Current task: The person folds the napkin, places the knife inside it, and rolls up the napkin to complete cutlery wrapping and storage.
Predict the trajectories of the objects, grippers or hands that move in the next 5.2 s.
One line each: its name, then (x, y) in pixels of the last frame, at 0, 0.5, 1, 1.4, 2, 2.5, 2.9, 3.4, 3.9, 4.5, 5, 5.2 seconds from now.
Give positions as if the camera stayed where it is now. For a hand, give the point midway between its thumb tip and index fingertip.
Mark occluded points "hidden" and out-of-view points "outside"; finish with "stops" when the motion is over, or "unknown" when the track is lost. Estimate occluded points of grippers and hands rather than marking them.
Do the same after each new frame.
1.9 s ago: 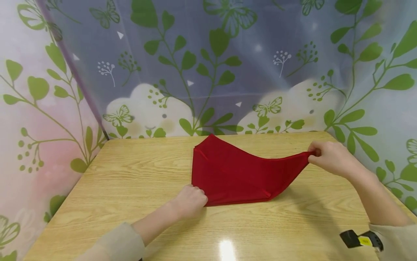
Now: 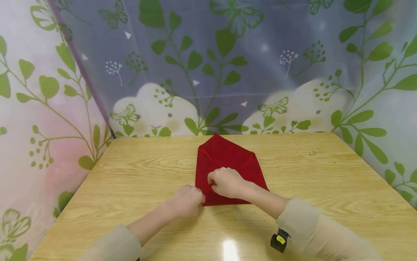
left hand: (198, 201) (203, 196) (205, 197) (209, 197) (213, 199) (211, 199) (211, 199) (212, 200) (212, 200) (214, 198) stops
right hand: (212, 183) (211, 192) (216, 195) (221, 195) (227, 196) (241, 195) (253, 195) (258, 196) (258, 195) (256, 193) stops

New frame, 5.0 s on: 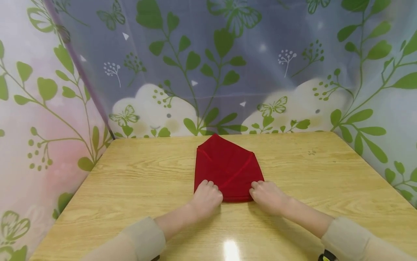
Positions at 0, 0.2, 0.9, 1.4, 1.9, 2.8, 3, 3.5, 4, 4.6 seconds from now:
left hand: (212, 196) (213, 195) (213, 195) (213, 194) (212, 195) (208, 188) (207, 187) (207, 185) (212, 185) (212, 192)
right hand: (255, 192) (254, 192) (253, 191) (254, 191) (252, 192) (251, 187) (250, 185) (251, 184) (250, 182) (248, 181)

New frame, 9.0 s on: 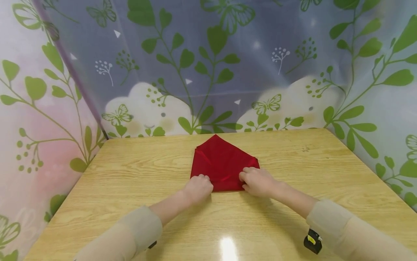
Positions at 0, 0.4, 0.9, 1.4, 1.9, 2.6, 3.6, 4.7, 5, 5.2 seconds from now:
left hand: (204, 188) (205, 188) (207, 186) (207, 185) (206, 182) (207, 179) (204, 179) stops
right hand: (243, 182) (243, 183) (244, 183) (242, 181) (241, 178) (240, 179) (240, 175) (236, 176) stops

